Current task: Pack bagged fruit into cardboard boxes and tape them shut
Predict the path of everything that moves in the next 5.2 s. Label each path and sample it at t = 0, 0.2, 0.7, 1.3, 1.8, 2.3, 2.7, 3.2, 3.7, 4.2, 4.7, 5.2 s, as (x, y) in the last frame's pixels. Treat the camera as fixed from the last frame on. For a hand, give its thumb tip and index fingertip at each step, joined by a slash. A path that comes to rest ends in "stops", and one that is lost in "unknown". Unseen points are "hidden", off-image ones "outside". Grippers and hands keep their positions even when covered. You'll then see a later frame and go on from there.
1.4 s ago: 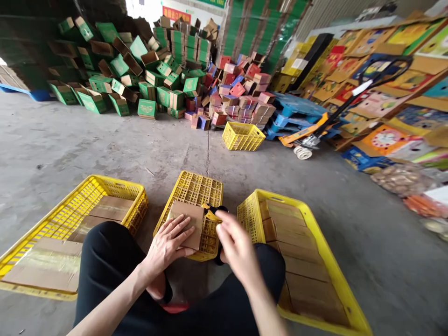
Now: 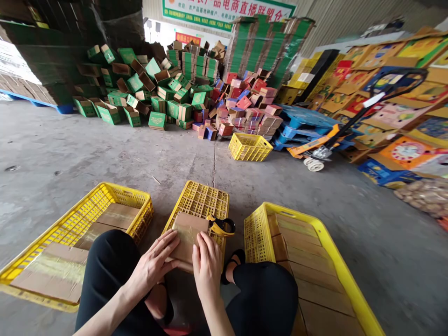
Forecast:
taped brown cardboard box: (188, 239) (188, 238) (187, 237) (188, 236) (189, 237) (175, 238) (164, 237) (190, 245) stops
left hand: (179, 262)/(181, 238) (178, 261)/(181, 239) (180, 260)/(182, 237) (187, 260)/(185, 232) (186, 263)/(181, 233) (172, 262)/(162, 231) (145, 250)/(136, 226) (162, 241)/(164, 233) (176, 248)/(175, 231) (183, 253)/(184, 236) (194, 259)/(199, 244) (172, 262)/(176, 243)
right hand: (197, 246)/(195, 234) (195, 246)/(190, 238) (193, 231)/(188, 227) (189, 243)/(183, 231) (198, 255)/(199, 236) (198, 260)/(193, 245) (191, 248)/(188, 241) (212, 258)/(221, 247) (199, 254)/(206, 240) (198, 252)/(204, 238) (203, 250)/(209, 238) (203, 251)/(210, 239)

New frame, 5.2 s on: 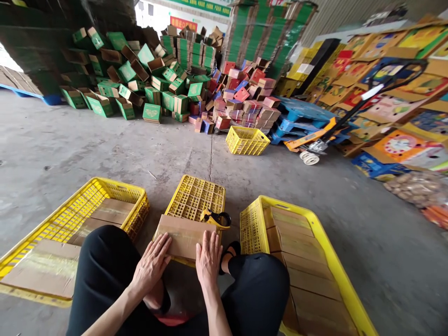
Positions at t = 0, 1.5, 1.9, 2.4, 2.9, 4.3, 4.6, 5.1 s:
taped brown cardboard box: (185, 238) (188, 238) (186, 238) (183, 239) (185, 240) (182, 246) (182, 245) (184, 249)
left hand: (168, 255)/(172, 237) (159, 255)/(165, 236) (170, 253)/(171, 235) (185, 251)/(186, 233) (167, 238)/(164, 222) (163, 231)/(158, 236) (161, 230)/(156, 230) (165, 244)/(161, 232)
right hand: (200, 244)/(206, 232) (176, 244)/(174, 231) (204, 245)/(208, 233) (202, 243)/(208, 231) (215, 237)/(211, 231) unknown

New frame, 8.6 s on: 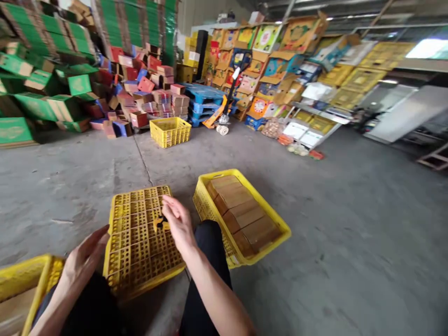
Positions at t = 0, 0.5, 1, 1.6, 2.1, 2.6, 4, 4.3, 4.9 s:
brown cardboard box with fruit: (258, 234) (258, 234) (258, 240) (269, 232) (231, 196) (160, 246) (149, 249) (148, 250) (150, 241)
left hand: (109, 234)/(109, 227) (257, 231)/(252, 228) (244, 239)/(245, 245) (252, 229)/(257, 240) (195, 194)/(192, 199) (123, 250)/(130, 251) (109, 247)/(116, 251) (108, 243)/(116, 244) (131, 252)/(122, 230)
right hand: (163, 205)/(163, 195) (271, 231)/(267, 230) (271, 223)/(270, 230) (288, 212)/(286, 217) (269, 185)/(259, 191) (190, 224)/(188, 229) (176, 226)/(176, 221) (175, 222)/(173, 224) (163, 233)/(150, 214)

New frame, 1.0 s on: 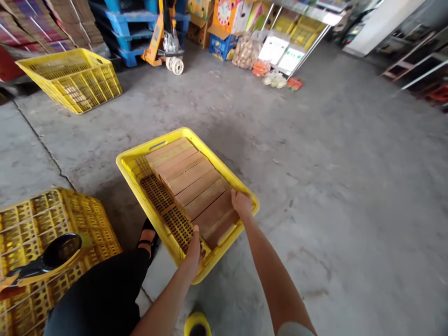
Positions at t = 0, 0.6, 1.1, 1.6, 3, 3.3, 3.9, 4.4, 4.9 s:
brown cardboard box with fruit: (218, 218) (222, 219) outside outside outside outside outside outside outside
right hand: (234, 191)/(234, 199) (251, 181)/(248, 187) unknown

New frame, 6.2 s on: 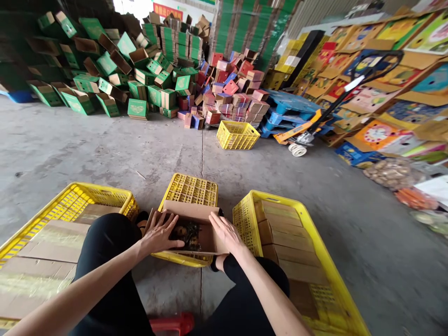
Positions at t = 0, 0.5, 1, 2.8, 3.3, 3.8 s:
brown cardboard box with fruit: (188, 232) (185, 237) (186, 238) (187, 240) (185, 240) (173, 261)
left hand: (182, 244)/(178, 216) (179, 261)/(178, 235) (180, 263)/(170, 248) (178, 247)/(182, 241) (183, 247)/(188, 237) outside/(256, 270)
right hand: (218, 227)/(205, 216) (195, 231)/(199, 211) (199, 236)/(198, 214) unknown

